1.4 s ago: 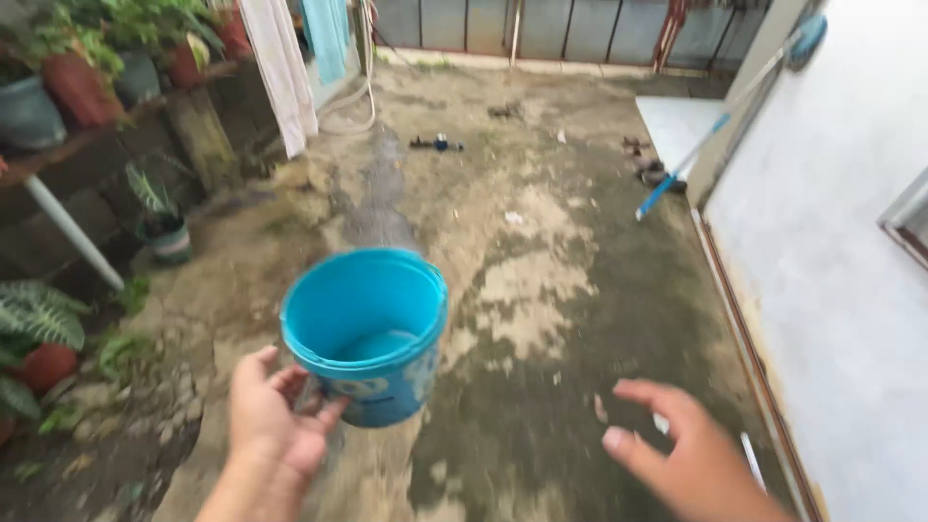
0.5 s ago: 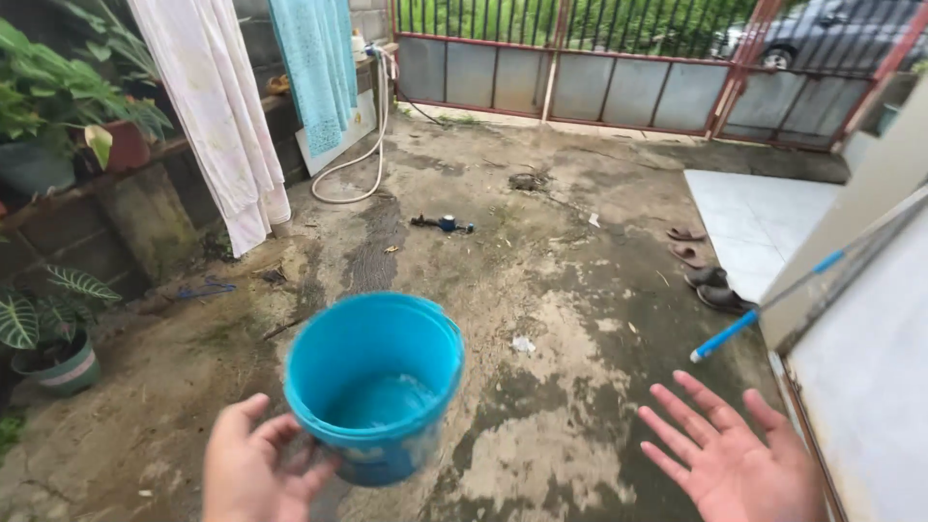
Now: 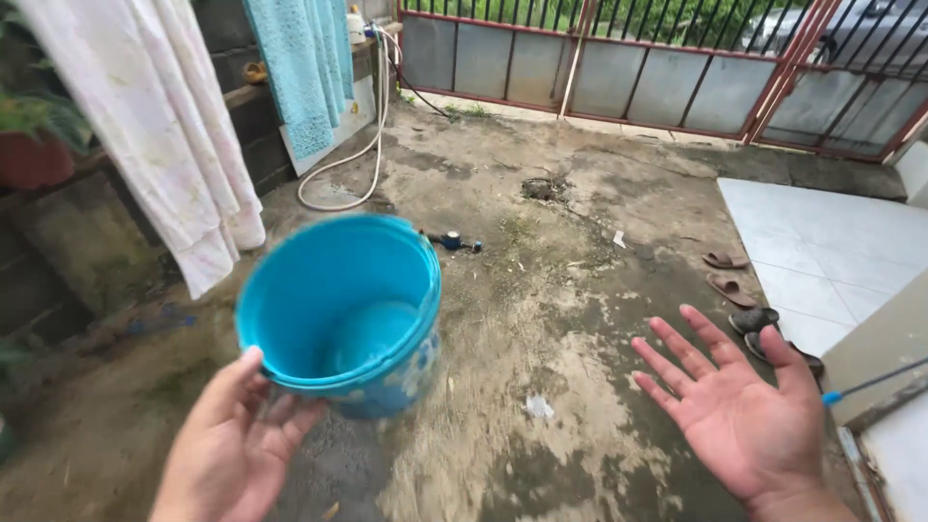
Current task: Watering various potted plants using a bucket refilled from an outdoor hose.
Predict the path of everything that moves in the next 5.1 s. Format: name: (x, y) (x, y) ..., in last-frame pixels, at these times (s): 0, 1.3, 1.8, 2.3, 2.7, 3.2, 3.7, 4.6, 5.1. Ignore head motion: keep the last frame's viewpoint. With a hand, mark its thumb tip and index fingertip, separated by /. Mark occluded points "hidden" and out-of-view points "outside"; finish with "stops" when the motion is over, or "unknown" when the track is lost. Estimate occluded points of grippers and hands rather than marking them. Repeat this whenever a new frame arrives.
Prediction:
blue plastic bucket: (344, 315) (477, 103) (475, 57) (456, 59) (441, 43) (407, 46) (385, 56) (370, 53) (367, 59)
left hand: (246, 361)/(276, 358) (446, 101)/(454, 111) (449, 53)/(456, 61) (443, 53)/(442, 59) (433, 39)/(427, 50) (398, 41)/(395, 49) (383, 52)/(378, 61) (367, 50)/(364, 59) (366, 57)/(365, 66)
right hand: (776, 338)/(685, 320) (601, 59)/(576, 70) (562, 36)/(550, 45) (548, 41)/(536, 50) (523, 20)/(509, 29) (469, 21)/(457, 28) (446, 11)/(438, 19) (380, 32)/(380, 38) (365, 38)/(363, 41)

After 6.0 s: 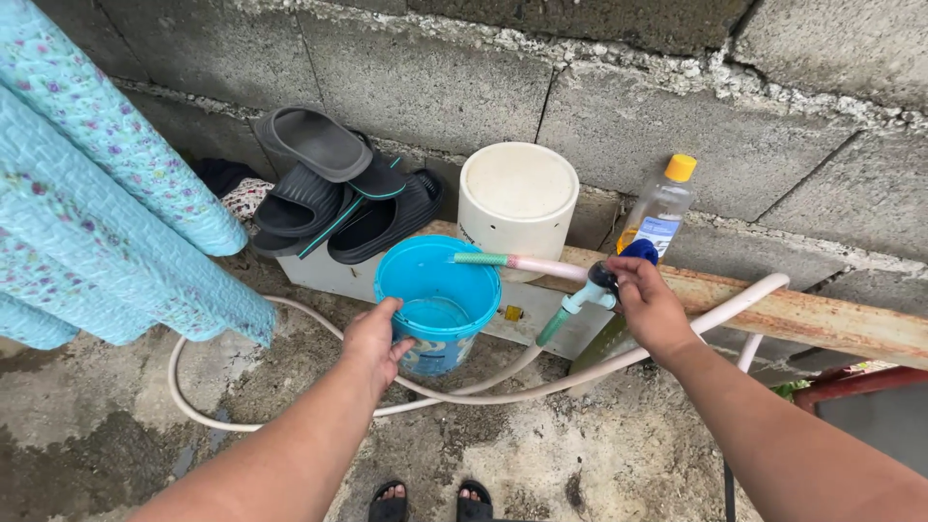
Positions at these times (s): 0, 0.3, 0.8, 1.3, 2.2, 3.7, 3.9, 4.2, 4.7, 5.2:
blue plastic bucket: (438, 300) (433, 294) (429, 291) (427, 291) (422, 290) (402, 277) (398, 277) (399, 282) stops
left hand: (397, 301)/(389, 306) (394, 296)/(387, 302) (390, 295)/(385, 301) (387, 292)/(383, 297) (383, 293)/(381, 296) (362, 281)/(351, 287) (359, 283)/(344, 288) (360, 286)/(345, 291) (358, 293)/(346, 297) (363, 294)/(354, 299)
right hand: (621, 282)/(610, 267) (614, 276)/(608, 264) (604, 275)/(596, 264) (611, 313)/(590, 269) (618, 315)/(592, 286) (613, 312)/(583, 271) stops

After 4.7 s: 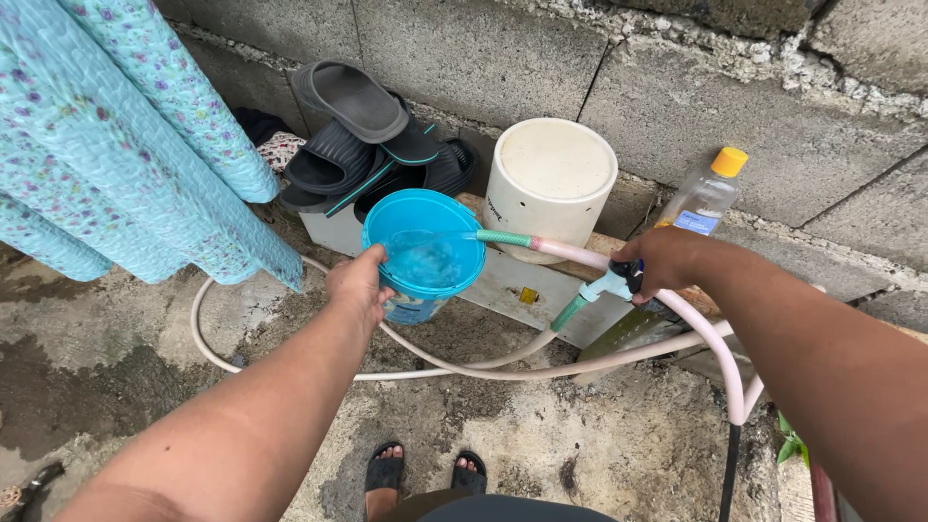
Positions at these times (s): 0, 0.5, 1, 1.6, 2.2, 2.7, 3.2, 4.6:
blue plastic bucket: (423, 252) (428, 254) (433, 258) (431, 260) (443, 265) (439, 291) (459, 260) outside
black tap handle: (628, 271) (628, 272) (623, 274) (617, 273) (597, 262) (601, 256) hidden hidden
left hand: (385, 255)/(372, 259) (389, 257)/(379, 261) (392, 260)/(382, 265) (389, 261)/(378, 265) (401, 266)/(394, 271) (396, 293)/(391, 297) (421, 263)/(415, 265) outside
right hand: (641, 304)/(614, 259) (642, 304)/(615, 259) (638, 306)/(614, 260) (628, 306)/(615, 260) (597, 291)/(620, 266) (583, 264)/(630, 267) (558, 289)/(598, 230) (60, 497)/(113, 418)

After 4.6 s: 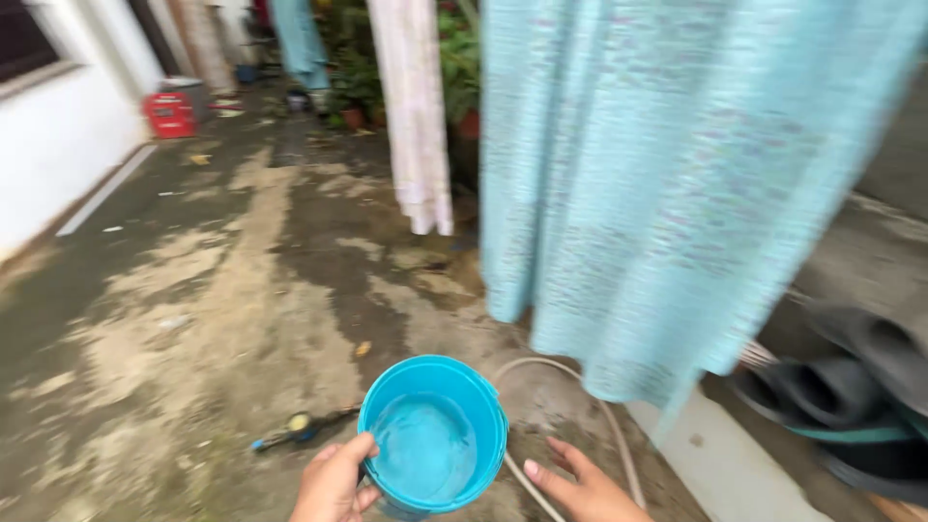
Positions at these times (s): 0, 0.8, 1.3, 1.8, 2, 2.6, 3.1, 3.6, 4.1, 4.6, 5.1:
blue plastic bucket: (432, 436) (166, 298) (119, 229) (128, 162) (123, 148) (159, 120) (147, 66) (150, 45) (181, 53) (198, 44) (212, 50)
left hand: (370, 442)/(369, 450) (81, 319)/(93, 330) (55, 253)/(81, 276) outside outside outside outside/(3, 49) (4, 24)/(34, 24) (74, 33)/(97, 39) (95, 28)/(115, 34) (112, 16)/(130, 24)
right hand: (530, 476)/(550, 442) (213, 283)/(223, 289) (158, 212)/(168, 218) (153, 159)/(155, 166) (151, 140)/(150, 147) (180, 113)/(184, 117) (161, 60)/(165, 64) (161, 39)/(165, 43) (192, 47)/(194, 49) (206, 39)/(207, 42) (220, 44)/(221, 47)

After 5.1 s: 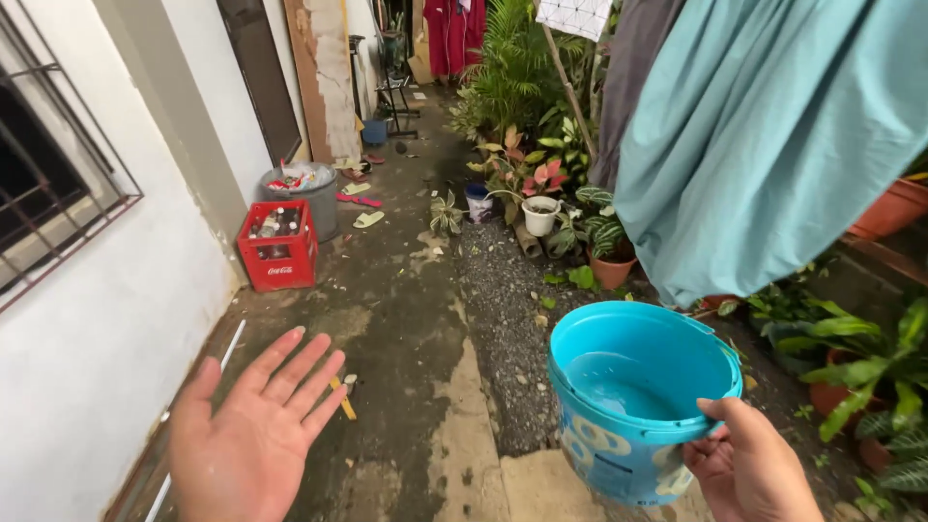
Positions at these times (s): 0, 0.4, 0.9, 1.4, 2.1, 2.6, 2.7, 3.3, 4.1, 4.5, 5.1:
blue plastic bucket: (641, 399) (551, 261) (490, 136) (459, 122) (470, 96) (480, 105) (483, 104) (514, 94) (536, 94) (531, 114) (542, 119)
left hand: (212, 353)/(302, 330) (291, 208)/(338, 210) (305, 117)/(343, 103) (329, 73)/(358, 82) (365, 60)/(390, 56) (398, 43)/(417, 51) (402, 45)/(420, 44) (415, 46)/(431, 48) (439, 50)/(453, 59) (458, 54)/(472, 66) (463, 56)/(478, 67)
right hand: (711, 399)/(720, 416) (595, 263)/(601, 271) (516, 138)/(513, 140) (479, 117)/(480, 120) (484, 96)/(485, 97) (488, 103)/(490, 104) (491, 102)/(493, 102) (522, 83)/(524, 86) (543, 84)/(546, 87) (541, 103)/(542, 107) (548, 110)/(551, 114)

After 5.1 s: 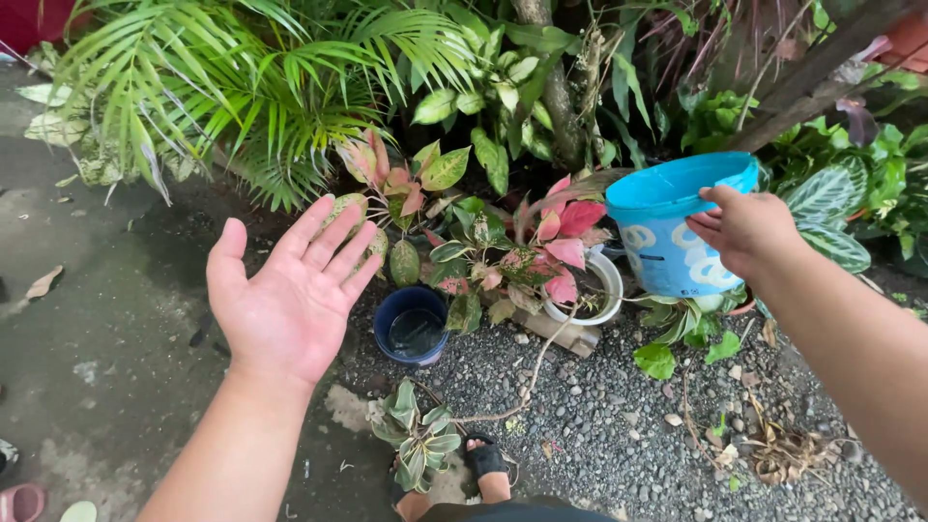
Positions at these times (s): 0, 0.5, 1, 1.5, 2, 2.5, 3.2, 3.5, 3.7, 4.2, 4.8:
blue plastic bucket: (680, 223) (628, 259) (476, 123) (507, 190) (574, 244) (537, 275) (537, 160) outside outside (623, 84) (579, 252)
left hand: (229, 219)/(338, 196) (133, 251)/(255, 205) outside/(104, 279) (87, 191)/(223, 159) (478, 213)/(478, 223) (502, 254)/(500, 259) (535, 164)/(531, 155) outside outside (633, 34)/(619, 43) (600, 196)/(592, 203)
right hand: (705, 195)/(712, 198) (637, 222)/(638, 229) (475, 76)/(486, 78) (550, 160)/(544, 168) (632, 242)/(629, 247) (630, 278)/(622, 292) (788, 352)/(766, 355) outside outside outside outside/(872, 400)

